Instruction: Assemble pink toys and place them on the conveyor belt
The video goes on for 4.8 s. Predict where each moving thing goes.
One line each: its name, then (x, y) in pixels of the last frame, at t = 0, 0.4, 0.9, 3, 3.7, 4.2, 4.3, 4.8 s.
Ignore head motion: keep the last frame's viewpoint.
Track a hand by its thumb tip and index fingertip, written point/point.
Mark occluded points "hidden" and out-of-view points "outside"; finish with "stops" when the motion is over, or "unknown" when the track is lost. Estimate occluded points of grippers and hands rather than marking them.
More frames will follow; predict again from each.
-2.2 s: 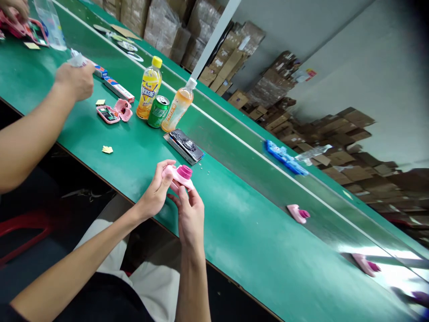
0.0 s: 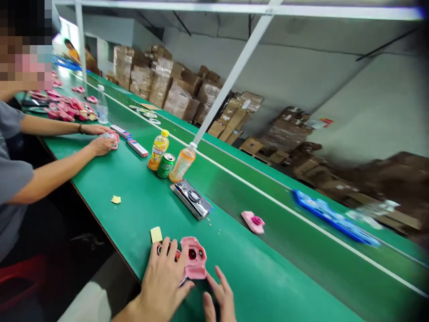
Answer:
pink toy camera: (187, 259) (176, 279) (177, 272) (177, 272) (179, 264) (181, 268) stops
small silver battery: (156, 234) (169, 240) (168, 235) (181, 272) (183, 266) (174, 268) stops
left hand: (188, 279)/(186, 244) (159, 241)/(161, 234) (172, 245)/(182, 231) (171, 276)/(186, 269) (169, 270)/(183, 252) (172, 259)/(175, 264) (171, 260)/(174, 264) (170, 275)/(177, 268)
right hand: (207, 291)/(208, 270) (174, 241)/(175, 235) (167, 237)/(169, 230) outside (184, 285)/(181, 271) (176, 294)/(174, 273) (174, 291)/(173, 272) (171, 291)/(173, 271)

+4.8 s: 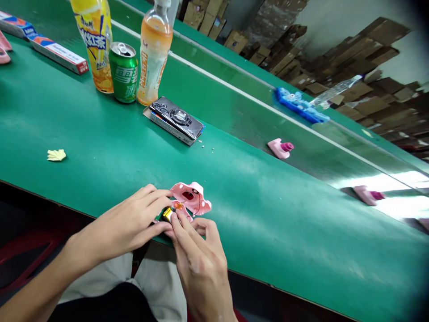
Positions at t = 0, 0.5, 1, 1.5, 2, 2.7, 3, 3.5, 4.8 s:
pink toy camera: (182, 206) (185, 211) (183, 209) (183, 224) (165, 247) hidden hidden (173, 283) (158, 229)
small silver battery: (170, 215) (176, 220) (176, 219) (173, 224) hidden hidden hidden hidden hidden
left hand: (168, 221)/(176, 209) (164, 227)/(176, 214) (161, 230)/(169, 221) (166, 236)/(167, 203) (134, 201)/(148, 164) (111, 218)/(137, 164) (141, 205)/(168, 193) (146, 198)/(162, 191) (145, 172)/(169, 168)
right hand: (174, 233)/(171, 214) (177, 234)/(179, 223) (192, 171)/(203, 192) (181, 187)/(193, 185) (176, 207)/(159, 173) (172, 213)/(171, 181) (182, 234)/(164, 183) (168, 220)/(188, 207) (209, 199)/(195, 194)

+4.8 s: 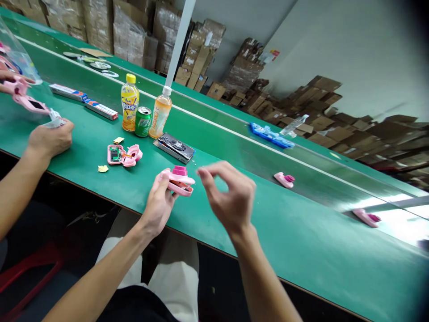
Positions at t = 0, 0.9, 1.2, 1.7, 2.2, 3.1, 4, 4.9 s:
pink toy camera: (178, 181) (187, 184) (183, 188) (183, 191) (224, 152) (244, 160) stops
pink toy camera: (125, 156) (125, 156) (125, 156) (125, 156) (126, 161) (170, 187) (172, 198) (172, 198)
small silver battery: (119, 140) (119, 140) (119, 140) (119, 140) (118, 142) hidden (156, 182) hidden
yellow backing paper: hidden hidden hidden hidden hidden hidden (156, 181) (173, 236)
left hand: (165, 172)/(177, 170) (171, 175)/(176, 171) (169, 178)/(170, 171) (175, 182)/(175, 181) (122, 142)/(113, 140) (159, 169)/(156, 174) (162, 181)/(164, 177) unknown
right hand: (194, 173)/(191, 178) (189, 187)/(188, 190) (197, 194)/(186, 190) (190, 198)/(191, 200) (226, 146)/(231, 149) (190, 182)/(184, 185) (160, 175)/(160, 180) (186, 244)/(180, 242)

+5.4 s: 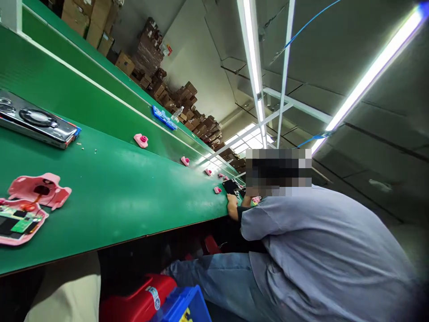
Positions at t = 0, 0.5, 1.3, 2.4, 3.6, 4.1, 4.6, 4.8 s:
pink toy camera: (28, 207) (28, 207) (20, 211) (46, 205) (38, 205) (3, 185) (9, 182) outside

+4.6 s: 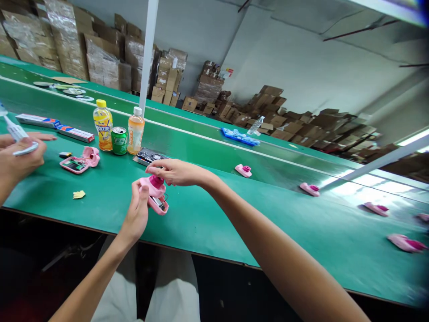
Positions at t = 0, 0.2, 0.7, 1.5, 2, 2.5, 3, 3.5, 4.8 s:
pink toy camera: (155, 193) (149, 191) (144, 180) (146, 190) (153, 196) (147, 189) (148, 189) (149, 185) (149, 185)
small silver battery: (157, 201) (147, 202) (145, 198) (142, 194) (152, 199) hidden hidden hidden hidden
left hand: (146, 183)/(150, 184) (135, 178)/(148, 182) unknown
right hand: (148, 171)/(150, 179) (154, 186)/(145, 180) (148, 166)/(160, 179) (155, 175)/(156, 181) (147, 181)/(165, 193) (154, 177)/(152, 182) (156, 177)/(155, 181) (152, 173)/(149, 172) (173, 191)/(168, 183)

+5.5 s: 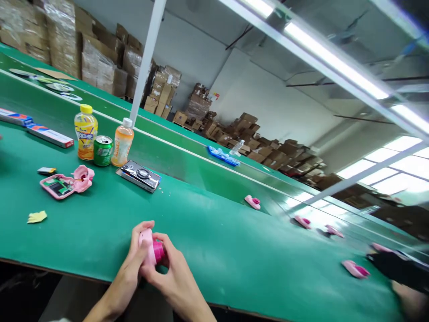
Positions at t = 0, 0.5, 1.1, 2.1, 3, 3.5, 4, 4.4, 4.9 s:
pink toy camera: (151, 249) (184, 209) (203, 186) stops
pink toy camera: (68, 182) (69, 182) (148, 229) (142, 243) (142, 243) (142, 243) (142, 243) (135, 243) (137, 242)
small silver battery: (47, 171) (47, 171) (47, 171) (130, 219) (122, 218) (121, 223) (133, 245) (133, 253) (137, 251)
left hand: (144, 237)/(148, 225) (76, 187)/(67, 166) (146, 240)/(142, 210) (125, 225)/(134, 214) (122, 225)/(130, 211) (128, 231)/(123, 211) (138, 250)/(138, 228) (134, 255)/(144, 220) (129, 245)/(136, 242)

